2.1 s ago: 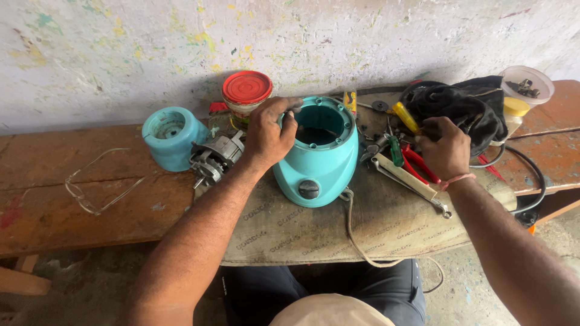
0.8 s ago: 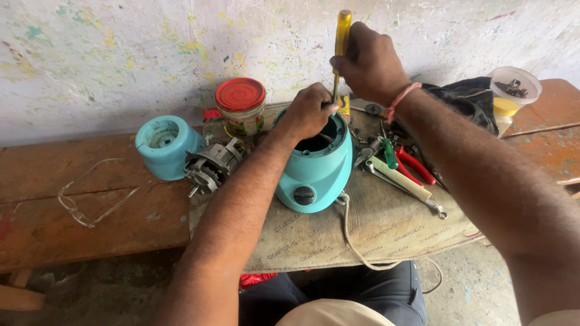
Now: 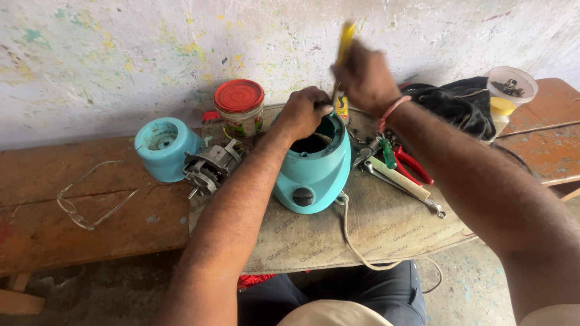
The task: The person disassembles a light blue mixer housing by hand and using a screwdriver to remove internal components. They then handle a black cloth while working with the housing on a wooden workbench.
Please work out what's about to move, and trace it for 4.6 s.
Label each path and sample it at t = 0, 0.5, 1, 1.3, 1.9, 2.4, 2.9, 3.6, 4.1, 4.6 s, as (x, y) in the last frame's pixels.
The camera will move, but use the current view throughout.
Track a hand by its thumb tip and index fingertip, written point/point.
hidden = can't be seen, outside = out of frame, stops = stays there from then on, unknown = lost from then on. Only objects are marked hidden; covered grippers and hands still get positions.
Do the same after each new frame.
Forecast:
yellow-handled screwdriver: (342, 62) (354, 40) (375, 79) (383, 83) (345, 99) (344, 100) (344, 95) (386, 77) (371, 133) (367, 144)
left hand: (330, 110)/(328, 104) (323, 110)/(326, 106) (328, 106)/(330, 102) (327, 108)/(331, 105) (318, 104)/(319, 93) (300, 115)/(304, 104) (298, 116)/(302, 104) (301, 116)/(304, 104) (337, 142)/(322, 146) (330, 143)/(327, 144)
right hand: (333, 68)/(342, 66) (348, 40)/(354, 37) (375, 73)/(375, 71) (382, 79)/(382, 73) (338, 122)/(335, 114) (337, 120)/(343, 114) (338, 112)/(345, 107) (395, 76)/(376, 77) (368, 139)/(364, 142) (366, 151)/(359, 146)

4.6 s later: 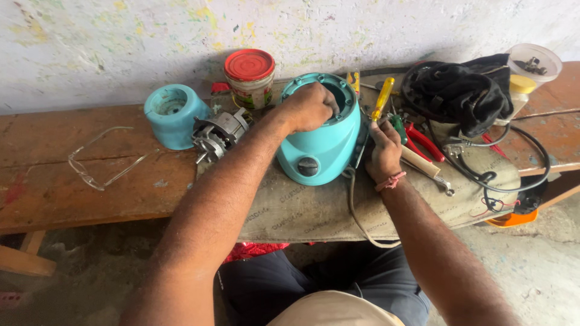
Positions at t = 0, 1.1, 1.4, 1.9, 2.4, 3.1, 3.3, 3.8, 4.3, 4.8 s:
yellow-handled screwdriver: (376, 115) (368, 169) (399, 133) (378, 165) (411, 125) (305, 105) (351, 96) (358, 44) (327, 131) (424, 41)
left hand: (338, 111)/(334, 113) (346, 130)/(326, 121) (344, 131)/(328, 120) (345, 130)/(325, 123) (347, 132)/(329, 122) (339, 130)/(327, 115) (345, 133)/(328, 117) (345, 133)/(325, 122) (340, 135)/(324, 123) (338, 112)/(324, 91)
right hand: (374, 123)/(368, 118) (347, 140)/(354, 138) (363, 124)/(367, 122) (355, 141)/(355, 137) (367, 126)/(371, 120) (322, 110)/(320, 101) (341, 108)/(340, 104) (348, 84)/(342, 84) (336, 124)/(330, 115) (374, 56)/(374, 57)

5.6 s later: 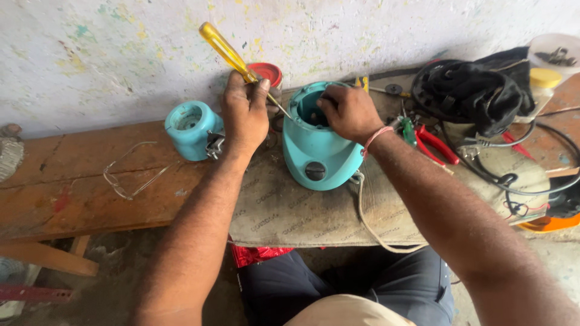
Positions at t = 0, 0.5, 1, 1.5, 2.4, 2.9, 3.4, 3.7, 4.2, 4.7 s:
yellow-handled screwdriver: (247, 75) (247, 80) (288, 86) (293, 87) (243, 40) (260, 62) (289, 79) (259, 32) (276, 45) (288, 43)
left hand: (265, 78)/(261, 77) (269, 84)/(263, 82) (301, 104)/(290, 101) (302, 100)/(291, 99) (264, 52)/(262, 54) (281, 75)/(275, 73) (299, 94)/(289, 96) (284, 48)/(273, 52) (295, 60)/(285, 57) (309, 61)/(299, 58)
right hand: (319, 103)/(324, 102) (316, 113)/(325, 109) stops

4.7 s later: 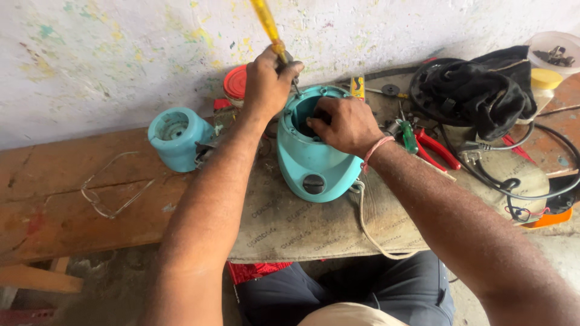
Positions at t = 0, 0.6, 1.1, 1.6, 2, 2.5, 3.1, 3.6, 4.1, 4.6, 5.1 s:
yellow-handled screwdriver: (277, 45) (289, 57) (296, 53) (289, 33) (296, 36) (313, 53) (320, 63) (287, 40) (382, 103) (435, 131) (418, 125)
left hand: (300, 64)/(289, 60) (309, 79)/(299, 73) (303, 68)/(298, 68) (309, 49)/(307, 51) (316, 57)/(311, 58) (324, 69)/(318, 70) (325, 72)/(319, 69) (310, 50)/(306, 50) (366, 123)/(348, 105) (319, 137)/(310, 129) (306, 148)/(302, 140)
right hand: (310, 122)/(320, 117) (312, 122)/(320, 116) (311, 122)/(319, 116) (340, 112)/(358, 88) (342, 115)/(351, 96) (341, 115)/(348, 99) (340, 115)/(348, 98) (340, 113)/(353, 94) (387, 128)/(390, 108) (456, 149)/(455, 141) (461, 89)/(481, 66)

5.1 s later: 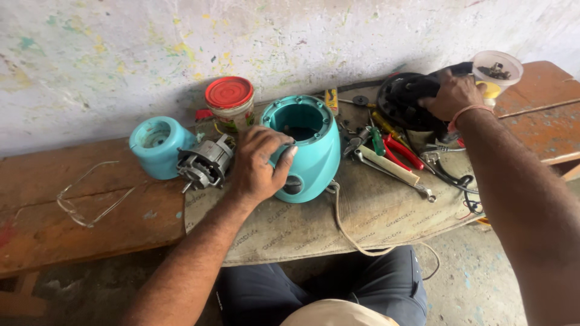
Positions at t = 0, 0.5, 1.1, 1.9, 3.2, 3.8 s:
black cloth: (437, 93) (488, 17) (364, 109) (285, 157) (305, 172) (316, 151)
left hand: (293, 148)/(289, 142) (291, 166)/(287, 161) (331, 114)/(327, 86) (269, 87)/(285, 91) (267, 117)/(272, 127) (363, 212)/(363, 161)
right hand: (427, 100)/(443, 80) (495, 34)/(505, 21) (390, 44)/(399, 28) (372, 131)/(360, 116) (399, 156)/(392, 147) (379, 152)/(371, 145)

